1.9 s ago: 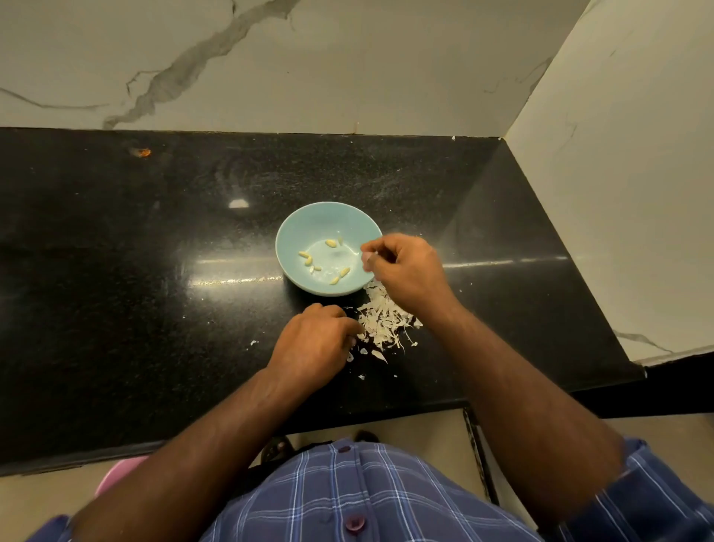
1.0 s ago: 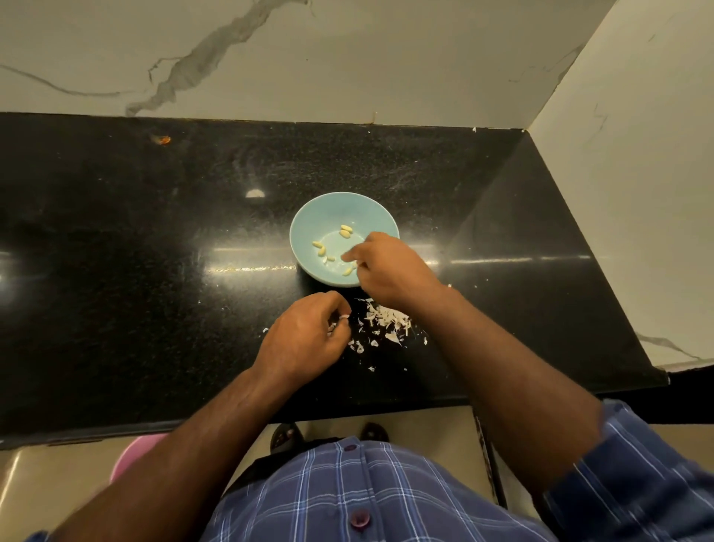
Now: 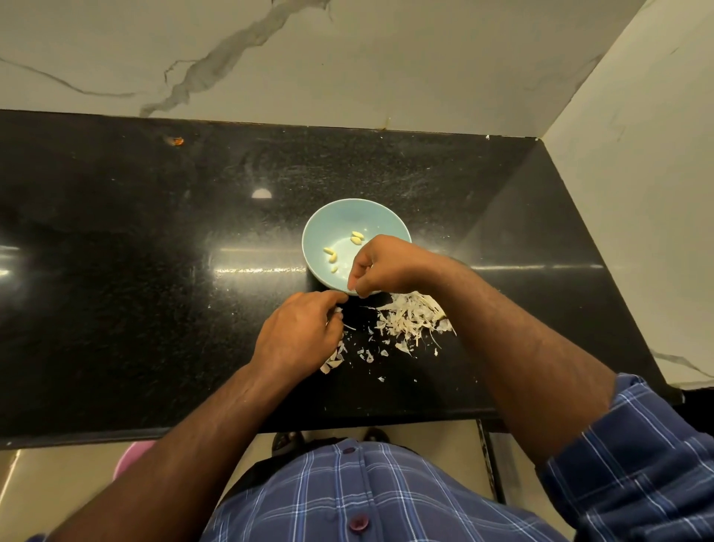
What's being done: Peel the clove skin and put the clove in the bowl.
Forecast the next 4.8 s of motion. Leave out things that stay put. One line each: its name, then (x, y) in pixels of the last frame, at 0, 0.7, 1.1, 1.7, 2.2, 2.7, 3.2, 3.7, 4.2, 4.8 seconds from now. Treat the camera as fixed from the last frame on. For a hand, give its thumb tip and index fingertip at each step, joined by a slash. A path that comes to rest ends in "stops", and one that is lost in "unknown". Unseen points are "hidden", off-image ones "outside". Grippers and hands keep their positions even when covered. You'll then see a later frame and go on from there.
garlic clove with a long thin tip: (338, 310) (357, 310) (370, 314) (375, 315) (376, 316) (376, 314) (372, 309) (378, 313) (379, 306) (390, 321)
left hand: (340, 305)/(347, 286) (348, 309)/(354, 300) (365, 315)/(372, 305) (372, 321)/(374, 306) (374, 322)/(376, 310) (372, 323)/(374, 309) (368, 312)/(370, 301) (368, 312)/(374, 306) (377, 313)/(383, 317) (383, 321)/(390, 321)
right hand: (362, 290)/(355, 291) (384, 311)/(389, 310) (373, 314)/(371, 317) (377, 315)/(377, 324) (378, 315)/(374, 320) (381, 311)/(380, 321) (395, 317)/(393, 318) (383, 314)/(379, 305) (385, 306)/(385, 303) (395, 325)/(393, 306)

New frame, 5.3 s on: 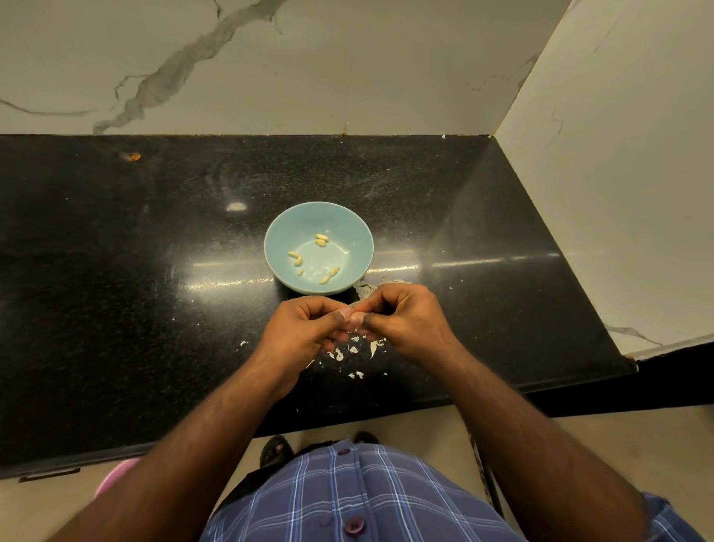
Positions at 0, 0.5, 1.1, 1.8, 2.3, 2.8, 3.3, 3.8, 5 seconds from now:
left hand: (349, 313)/(352, 316) (340, 316)/(346, 315) (331, 322)/(335, 318) (346, 317)/(348, 313) (347, 314)/(349, 305) (349, 315)/(353, 305) (345, 310)/(349, 305) (350, 318)/(356, 309) (352, 319)/(348, 307)
right hand: (353, 316)/(358, 315) (356, 315)/(352, 306) (358, 318)/(355, 310) (349, 320)/(350, 313) (355, 318)/(355, 304) (359, 314)/(353, 300) (356, 312)/(355, 299) (359, 320)/(360, 308) (356, 316)/(358, 297)

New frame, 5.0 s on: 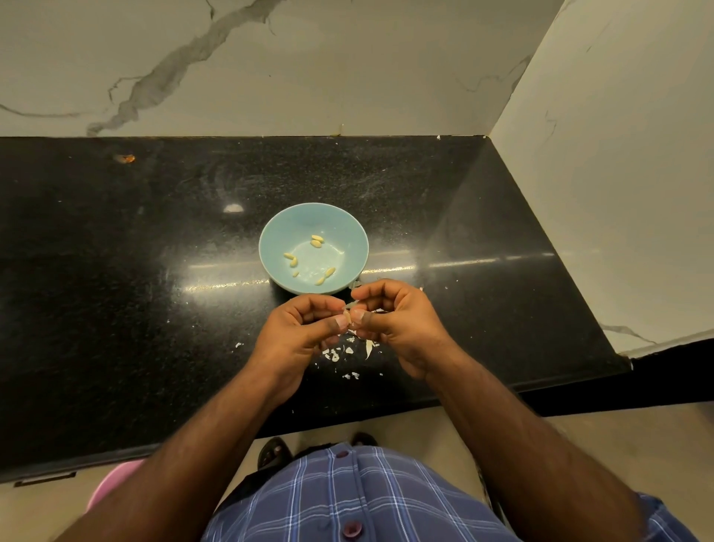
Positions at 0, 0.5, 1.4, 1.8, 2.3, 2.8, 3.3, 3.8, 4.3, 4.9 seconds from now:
right hand: (351, 317)/(353, 298) (354, 312)/(352, 296) (356, 325)/(351, 312) (351, 322)/(346, 298) (349, 320)/(349, 313) (348, 314)/(354, 314) (349, 309)/(350, 296) (355, 316)/(351, 300) (349, 314)/(349, 310) (354, 315)/(353, 319)

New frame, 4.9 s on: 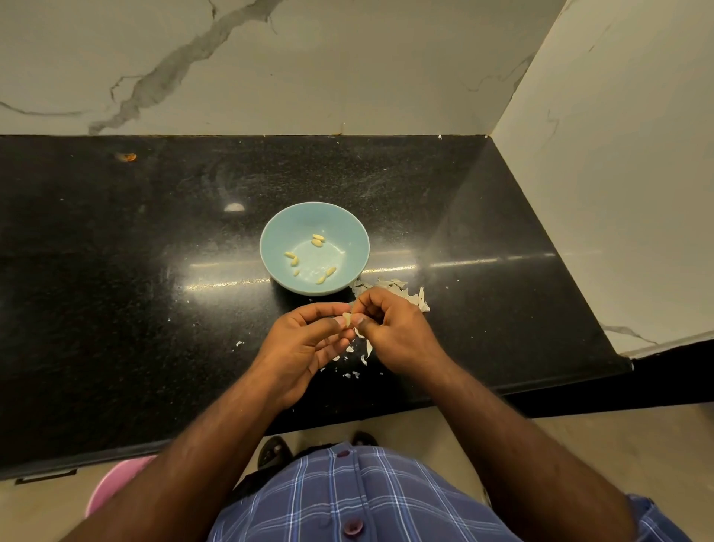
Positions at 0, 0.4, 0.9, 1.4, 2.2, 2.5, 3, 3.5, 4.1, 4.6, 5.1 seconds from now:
right hand: (355, 314)/(354, 318) (366, 315)/(366, 318) (356, 315)/(352, 298) (359, 324)/(355, 306) (349, 321)/(347, 318) (358, 319)/(352, 302) (358, 321)/(358, 312) (362, 318)/(357, 315) (361, 325)/(363, 308) (356, 327)/(360, 309) (358, 321)/(357, 304)

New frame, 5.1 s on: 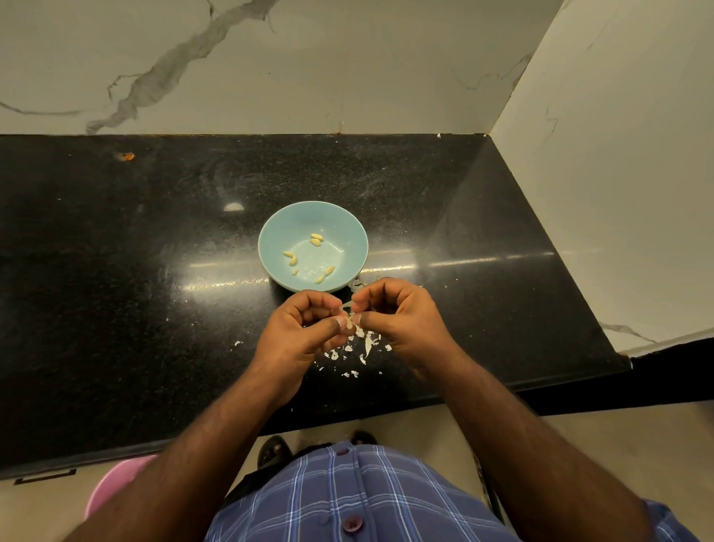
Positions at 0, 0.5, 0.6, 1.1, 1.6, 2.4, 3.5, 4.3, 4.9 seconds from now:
left hand: (344, 323)/(340, 307) (338, 317)/(333, 304) (339, 316)/(334, 305) (340, 319)/(340, 315) (350, 315)/(358, 306) (332, 306)/(339, 313) (342, 312)/(344, 318) (342, 311)/(344, 321) (344, 322)/(344, 320)
right hand: (356, 320)/(355, 303) (369, 313)/(354, 302) (359, 311)/(356, 297) (357, 308)/(363, 310) (353, 319)/(359, 311) (353, 310)/(352, 309) (349, 314)/(345, 302) (355, 302)/(349, 304) (350, 315)/(349, 313)

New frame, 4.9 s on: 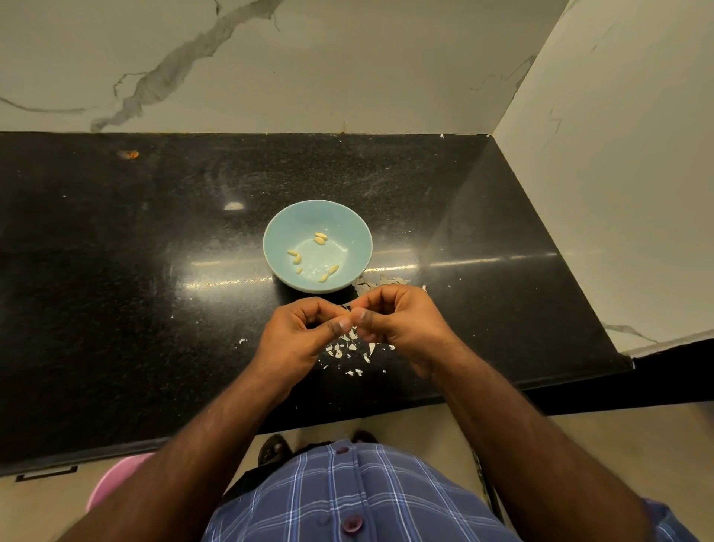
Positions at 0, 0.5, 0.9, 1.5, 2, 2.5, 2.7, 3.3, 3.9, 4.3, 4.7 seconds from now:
garlic clove with a long thin tip: (351, 316) (348, 314) (351, 271) (292, 248) stops
pinkish unpeeled garlic clove: hidden hidden hidden (309, 346) (305, 337) (306, 330) (304, 333) (326, 323) (339, 320) (346, 325) (348, 324)
left hand: (349, 319)/(349, 318) (340, 314)/(345, 315) (300, 308)/(306, 299) (276, 331)/(281, 319) (284, 323)/(289, 314) (303, 324)/(308, 320) (302, 326)/(306, 322) (322, 323)/(326, 326) (335, 319)/(327, 313) (348, 329)/(351, 320) (353, 324)/(356, 317)
right hand: (355, 313)/(354, 311) (351, 322)/(347, 304) (347, 281)/(348, 273) (315, 344)/(312, 339) (308, 335)/(309, 339) (306, 327)/(307, 330) (304, 336)/(304, 330) (325, 322)/(319, 314) (349, 325)/(340, 318) (351, 327)/(352, 311) (343, 330)/(352, 309)

